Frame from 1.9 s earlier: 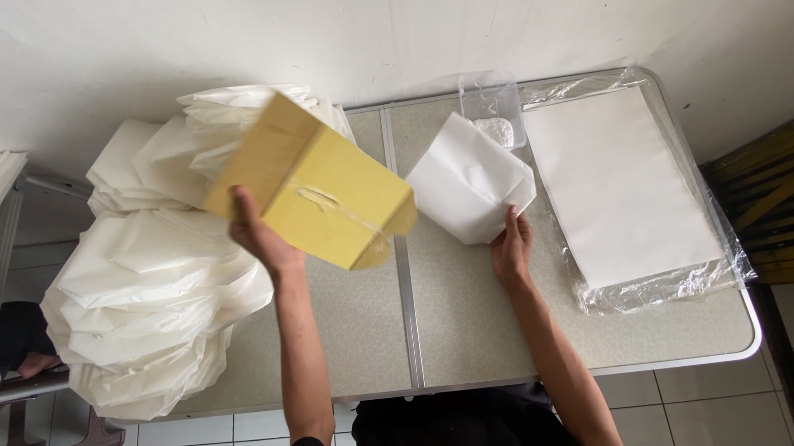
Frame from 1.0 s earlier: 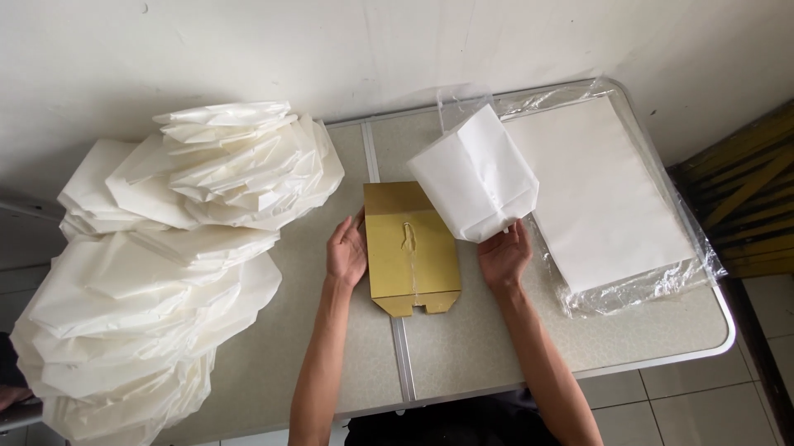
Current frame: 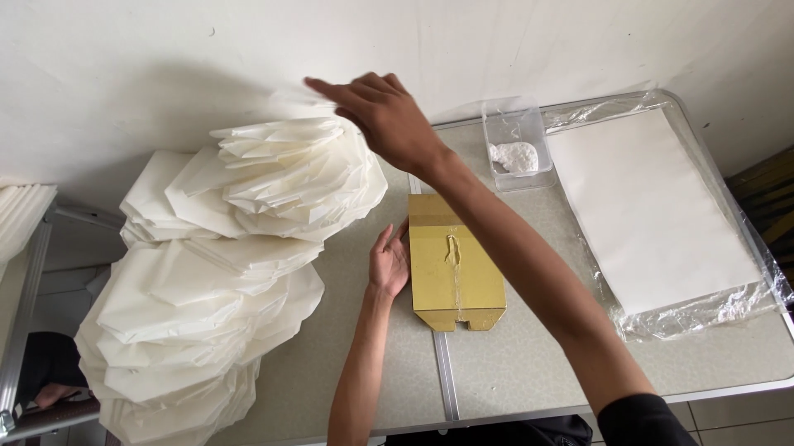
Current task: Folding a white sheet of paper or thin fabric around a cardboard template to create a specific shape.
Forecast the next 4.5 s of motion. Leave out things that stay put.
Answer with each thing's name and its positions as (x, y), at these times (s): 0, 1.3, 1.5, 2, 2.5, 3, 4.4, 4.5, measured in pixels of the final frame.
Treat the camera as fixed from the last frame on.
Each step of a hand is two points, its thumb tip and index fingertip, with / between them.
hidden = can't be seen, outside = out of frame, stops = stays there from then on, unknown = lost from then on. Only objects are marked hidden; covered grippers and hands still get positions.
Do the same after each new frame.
yellow cardboard template: (454, 264) (460, 265) (460, 265) (459, 265) (443, 236) (456, 251) stops
white paper sheet: (650, 208) (654, 213) (654, 219) (601, 229) (509, 252) (477, 256) (470, 269) (469, 269)
left hand: (390, 226)/(414, 214) (425, 239)/(427, 228) (425, 239)/(427, 228) (418, 234)/(417, 224) (384, 209)/(374, 191) (425, 231)/(390, 206) (434, 256)/(408, 234) (435, 256)/(409, 234)
right hand: (335, 112)/(312, 78) (552, 213)/(584, 186) (555, 216)/(575, 198) (540, 231)/(537, 233) (466, 311)/(458, 305) (498, 241)/(492, 233) (493, 242)/(495, 228) (493, 244)/(496, 228)

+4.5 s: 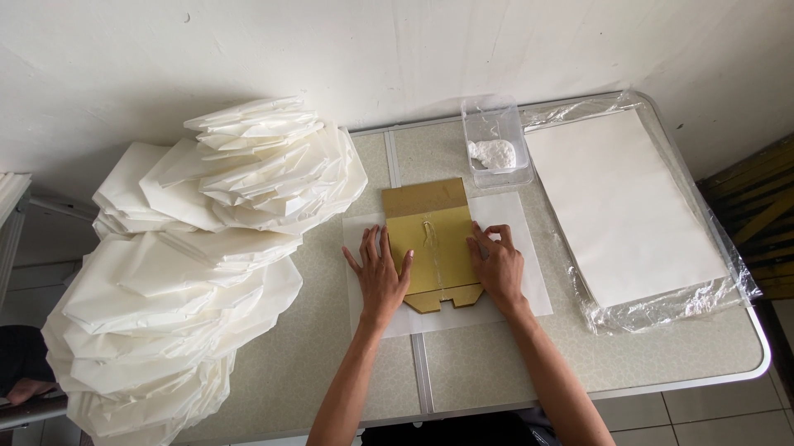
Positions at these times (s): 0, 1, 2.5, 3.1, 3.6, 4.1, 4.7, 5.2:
right hand: (470, 240)/(473, 224) (475, 233)/(473, 221) (475, 237)/(476, 222) (506, 237)/(517, 228) (447, 244)/(444, 221) (445, 249)/(440, 229) (443, 253)/(440, 227) (442, 262)/(441, 231)

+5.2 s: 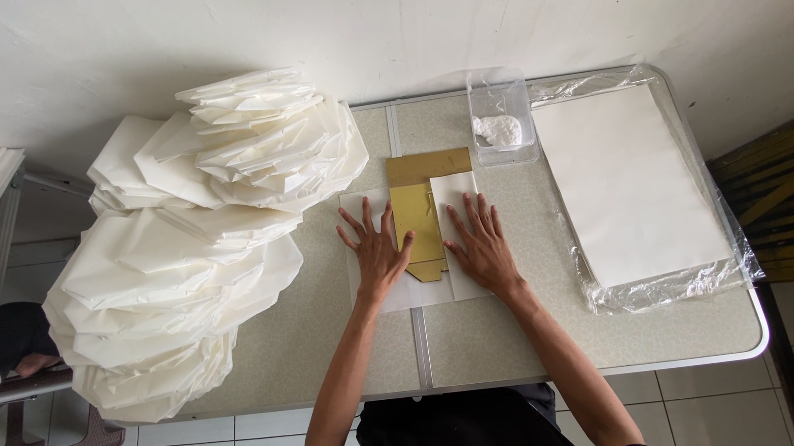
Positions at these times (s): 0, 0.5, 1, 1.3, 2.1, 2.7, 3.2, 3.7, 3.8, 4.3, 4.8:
left hand: (416, 232)/(389, 206) (410, 229)/(393, 227) (418, 233)/(397, 230) (420, 232)/(399, 229) (425, 241)/(395, 226) (454, 222)/(455, 200) (462, 190)/(478, 181) (461, 209)/(474, 192) stops
right hand: (444, 241)/(444, 209) (440, 244)/(440, 212) (439, 226)/(437, 198) (439, 230)/(434, 202) (433, 234)/(432, 201) (440, 234)/(432, 205) (445, 229)/(446, 205) (460, 254)/(469, 212) (476, 228)/(508, 186) (474, 211)/(495, 196) (489, 268)/(498, 244)

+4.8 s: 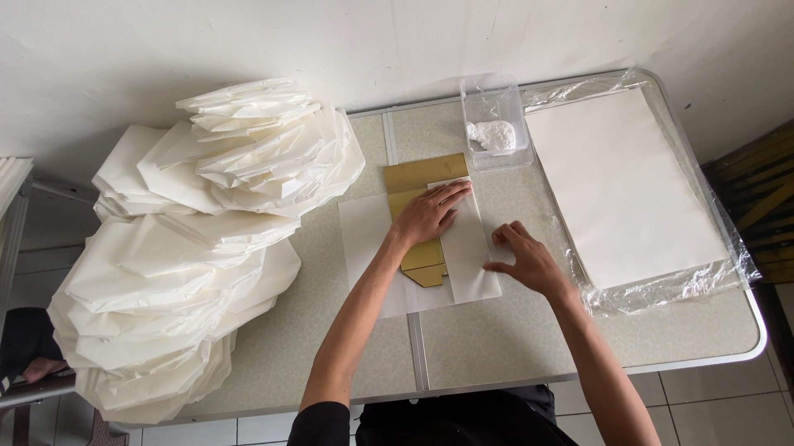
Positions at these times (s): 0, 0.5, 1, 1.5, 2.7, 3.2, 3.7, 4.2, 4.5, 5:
left hand: (453, 213)/(467, 194) (447, 218)/(441, 193) (454, 259)/(444, 222) (449, 252)/(441, 222) (451, 252)/(441, 221) (451, 251)/(442, 221) (451, 252)/(441, 222) (453, 252)/(439, 219) stops
right hand: (485, 270)/(494, 246) (488, 292)/(490, 257) (499, 173)/(502, 157) (487, 153)/(502, 130) (443, 202)/(436, 177) (453, 197)/(429, 184) (463, 196)/(444, 156) (455, 224)/(440, 202) (459, 228)/(438, 206) (432, 212)/(426, 176)

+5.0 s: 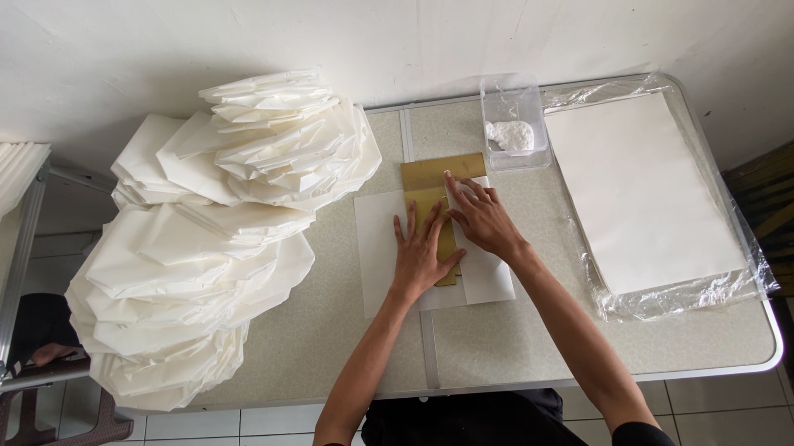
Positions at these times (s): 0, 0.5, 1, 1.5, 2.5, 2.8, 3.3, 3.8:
left hand: (466, 253)/(449, 216) (466, 252)/(449, 216) (466, 252)/(449, 217) (467, 252)/(449, 208) (465, 252)/(441, 204) (464, 251)/(440, 202) (463, 253)/(438, 209) (463, 256)/(439, 209)
right hand: (447, 210)/(443, 173) (461, 213)/(451, 177) (462, 216)/(456, 189) (471, 235)/(458, 223) (483, 224)/(451, 193) (474, 215)/(447, 185) (475, 239)/(455, 231) (490, 241)/(451, 214)

